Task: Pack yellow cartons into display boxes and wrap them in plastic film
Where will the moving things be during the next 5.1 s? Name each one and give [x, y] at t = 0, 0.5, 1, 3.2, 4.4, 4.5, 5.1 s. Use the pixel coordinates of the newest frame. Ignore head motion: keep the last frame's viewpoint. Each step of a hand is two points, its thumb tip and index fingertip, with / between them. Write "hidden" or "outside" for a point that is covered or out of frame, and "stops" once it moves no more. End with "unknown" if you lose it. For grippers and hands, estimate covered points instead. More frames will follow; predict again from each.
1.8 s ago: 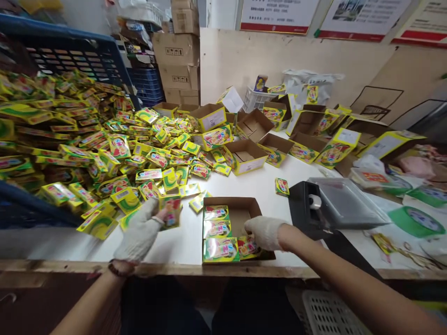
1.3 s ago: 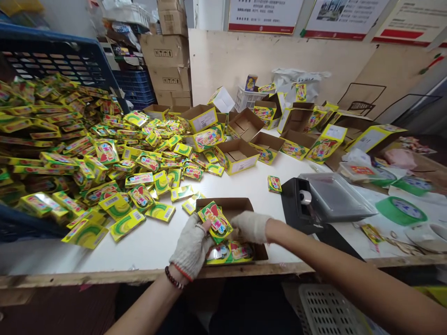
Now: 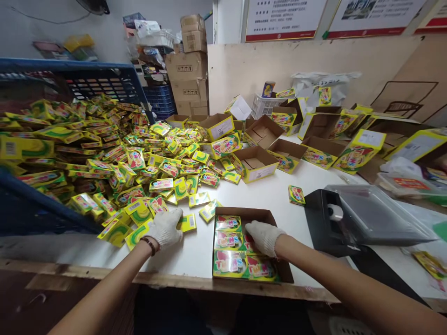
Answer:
small yellow carton: [185, 223] [250, 216] [251, 223] hidden hidden hidden hidden
small yellow carton: [158, 206] [158, 206] [158, 206] [172, 227] [253, 239] [255, 240] hidden
small yellow carton: [138, 212] [138, 212] [138, 212] [138, 212] [160, 217] [166, 218] [248, 223]
left hand: [181, 227]/[183, 219] [241, 243]/[236, 228] [251, 285]/[243, 272] [170, 223]/[174, 220] [160, 221]/[150, 209] unknown
right hand: [255, 244]/[248, 233] [253, 216]/[247, 212] [255, 221]/[250, 220] [270, 266]/[257, 258] [258, 242]/[259, 236] [252, 233]/[254, 233] [245, 213]/[241, 205]

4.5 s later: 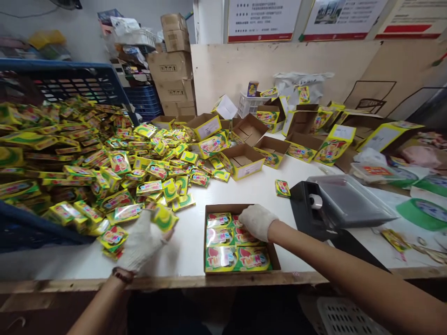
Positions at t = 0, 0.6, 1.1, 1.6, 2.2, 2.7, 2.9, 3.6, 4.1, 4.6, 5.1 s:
small yellow carton: [155, 221] [232, 217] [244, 218] hidden hidden hidden hidden hidden hidden hidden hidden
small yellow carton: [159, 213] [159, 213] [159, 213] [159, 213] [159, 214] [219, 226] [229, 230] hidden hidden hidden hidden
small yellow carton: [113, 238] [113, 238] [113, 238] [113, 238] [113, 238] [113, 238] [113, 238] [134, 238] [223, 222] hidden hidden
small yellow carton: [182, 203] [182, 203] [182, 203] [182, 203] [182, 203] [182, 203] [182, 203] [182, 203] [182, 203] [188, 199] [206, 198]
right hand: [241, 228]/[243, 228] [233, 210]/[229, 202] [248, 210]/[246, 207] [243, 216]/[242, 216] [248, 229]/[240, 224] [226, 216]/[223, 213] [240, 226]/[235, 223] [261, 261]/[254, 252] [237, 214]/[227, 207] [251, 234]/[252, 233] [253, 235]/[246, 232]

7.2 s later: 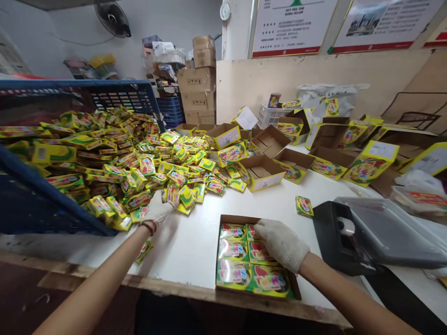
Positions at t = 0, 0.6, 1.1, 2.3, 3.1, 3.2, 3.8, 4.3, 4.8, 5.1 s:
small yellow carton: [145, 249] hidden hidden [222, 220] [247, 202] [242, 208] [233, 225] [225, 227] hidden hidden
small yellow carton: [171, 195] [231, 236] [232, 241] hidden hidden hidden hidden hidden hidden hidden
small yellow carton: hidden [171, 199] [171, 199] [171, 199] [171, 199] [171, 199] [171, 199] [171, 199] [175, 199] [175, 223]
left hand: [179, 201]/[170, 191] [153, 244]/[167, 239] unknown
right hand: [260, 237]/[255, 236] [245, 236]/[241, 234] [243, 238]/[237, 239] [241, 231]/[235, 231] [248, 203]/[245, 194] [246, 204]/[241, 194] [232, 219]/[227, 216] [236, 236]/[229, 231] [234, 241]/[222, 232] [237, 242]/[229, 241]

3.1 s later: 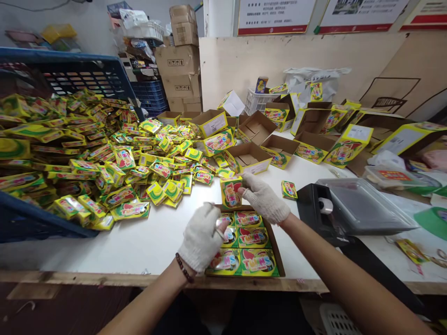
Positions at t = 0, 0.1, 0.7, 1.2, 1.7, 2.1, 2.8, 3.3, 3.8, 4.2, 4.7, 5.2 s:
small yellow carton: [233, 191] [228, 198] [221, 214] [214, 217] hidden hidden hidden hidden hidden hidden hidden hidden
small yellow carton: [156, 193] [156, 193] [156, 193] [156, 193] [160, 193] [162, 217] [219, 219] hidden hidden hidden hidden hidden
small yellow carton: hidden hidden hidden hidden hidden [123, 223] [123, 223] [123, 223] [136, 219] [205, 212] [219, 233] [221, 235]
small yellow carton: hidden hidden hidden hidden hidden hidden hidden [178, 196] [178, 196] [178, 196] [184, 195] [183, 186]
left hand: [230, 223]/[225, 215] [239, 241]/[236, 237] [246, 261]/[238, 249] [228, 241]/[226, 240] [169, 205]/[168, 191] [168, 225]/[161, 214] [165, 202]/[161, 199] [181, 225]/[183, 214] [138, 223]/[130, 215] [198, 218]/[200, 208] [184, 206]/[179, 197] [178, 191]/[177, 192]
right hand: [235, 192]/[231, 183] [233, 192]/[228, 183] [220, 208]/[215, 206] [224, 225]/[217, 220] [223, 229]/[211, 221] [226, 230]/[218, 230] [236, 221]/[224, 213] [223, 226]/[214, 219] [220, 251]/[222, 253] [206, 217]/[206, 188] [224, 221]/[220, 224] [227, 214]/[222, 210]

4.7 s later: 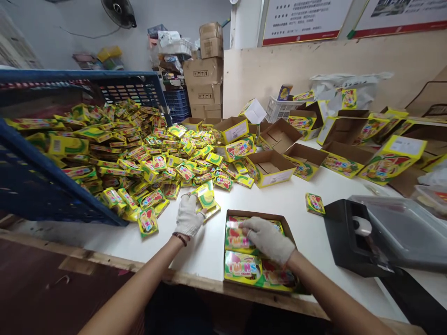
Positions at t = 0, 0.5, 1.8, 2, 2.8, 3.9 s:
small yellow carton: [205, 195] [205, 187] [230, 209] [259, 221] hidden hidden
small yellow carton: [147, 221] [147, 221] [147, 221] [147, 221] [152, 223] [280, 231]
left hand: [205, 206]/[201, 197] [201, 192]/[200, 192] [226, 219]/[219, 200] [246, 232]/[244, 209] [161, 223]/[146, 218] [254, 224]/[259, 227]
right hand: [245, 227]/[240, 229] [248, 220]/[243, 215] [250, 216]/[244, 205] [277, 209]/[269, 192] [268, 262]/[267, 263] [270, 239]/[256, 214]

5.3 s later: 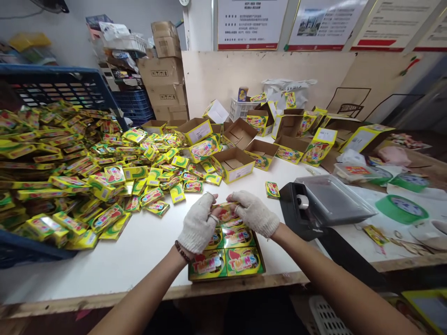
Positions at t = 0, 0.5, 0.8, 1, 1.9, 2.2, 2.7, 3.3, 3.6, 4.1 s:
small yellow carton: [158, 208] [158, 208] [158, 208] [157, 207] [199, 219] [204, 251] [201, 264] [206, 266] stops
small yellow carton: [152, 196] [152, 196] [152, 196] [151, 196] [162, 226] [174, 224] [173, 220] [198, 233] [202, 238] [200, 241]
small yellow carton: [115, 226] [115, 226] [115, 226] [115, 226] [115, 226] [115, 226] [115, 226] [115, 226] [120, 221] [165, 219]
left hand: [215, 208]/[218, 199] [229, 244]/[231, 225] [209, 218]/[210, 210] [166, 207]/[161, 198] [201, 248]/[187, 218] [169, 226]/[168, 209] [154, 219]/[172, 227] [182, 230]/[183, 214] [116, 221]/[117, 212] [165, 217]/[172, 210]
right hand: [233, 205]/[226, 201] [238, 219]/[236, 219] [239, 234]/[233, 227] [237, 235]/[236, 234] [196, 230]/[194, 216] [208, 246]/[204, 246] [202, 270]/[195, 245] [196, 223]/[194, 223] [201, 230]/[200, 235] [197, 224]/[197, 225]

